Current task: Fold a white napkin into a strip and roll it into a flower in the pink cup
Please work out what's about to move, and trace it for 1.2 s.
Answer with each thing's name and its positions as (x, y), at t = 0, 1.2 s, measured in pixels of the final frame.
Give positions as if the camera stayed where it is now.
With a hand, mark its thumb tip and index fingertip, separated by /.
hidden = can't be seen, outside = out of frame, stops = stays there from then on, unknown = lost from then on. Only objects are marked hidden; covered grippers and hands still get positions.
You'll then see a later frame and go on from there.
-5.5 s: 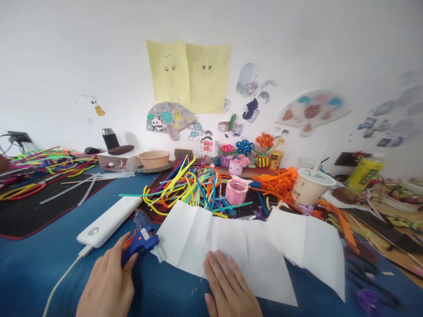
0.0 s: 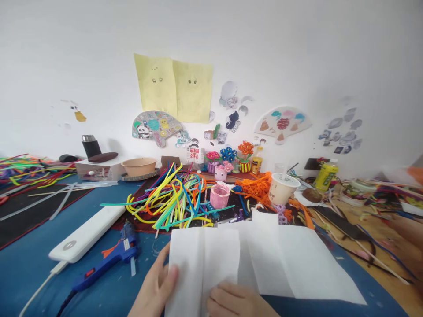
square white napkin sheet: (203, 266) (186, 252)
left hand: (178, 257)/(178, 239) (193, 271)/(195, 246)

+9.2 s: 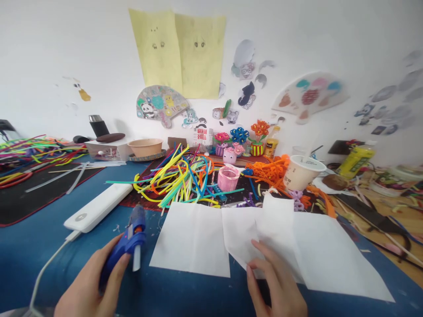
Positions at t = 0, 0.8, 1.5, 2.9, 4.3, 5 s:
right hand: (252, 269)/(248, 268) (257, 272)/(266, 239) (249, 266)/(265, 239) (244, 261)/(266, 238) (240, 264)/(263, 241) (241, 263)/(265, 240)

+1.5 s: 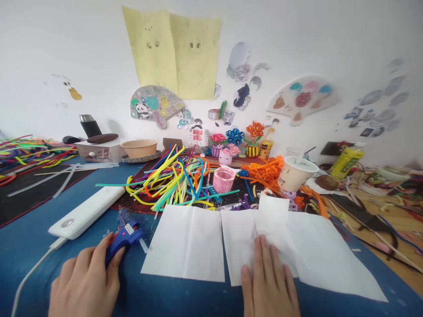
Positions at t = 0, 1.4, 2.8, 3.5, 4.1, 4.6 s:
left hand: (120, 249)/(111, 234) (199, 238)/(200, 229) (202, 252)/(204, 232) (219, 244)/(227, 228) (225, 245)/(222, 226) (226, 231)/(226, 213)
right hand: (244, 270)/(260, 242) (239, 264)/(261, 241) (235, 268)/(258, 243) stops

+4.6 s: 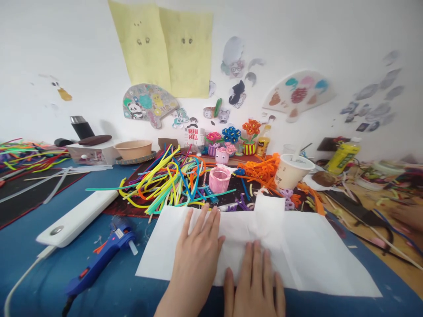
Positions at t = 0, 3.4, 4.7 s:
long white napkin sheet: (288, 250) hidden (284, 277)
square white napkin sheet: (178, 242) hidden (211, 258)

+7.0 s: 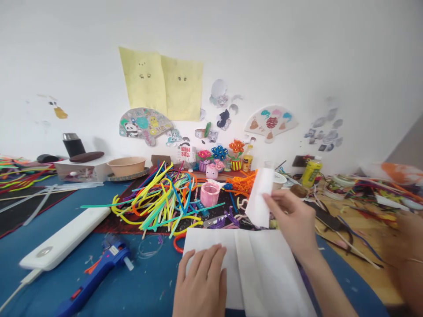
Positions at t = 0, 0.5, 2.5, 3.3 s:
small folded white napkin: (261, 197) (217, 203) (204, 229) (179, 189)
thin white napkin sheet: hidden hidden (265, 218) (269, 231)
left hand: (220, 270)/(227, 251) (219, 207)/(223, 209) (185, 224)/(179, 208) (162, 181)/(154, 166)
right hand: (265, 197)/(267, 199) (222, 219)/(222, 207) (284, 198)/(281, 195) (289, 211)/(287, 207)

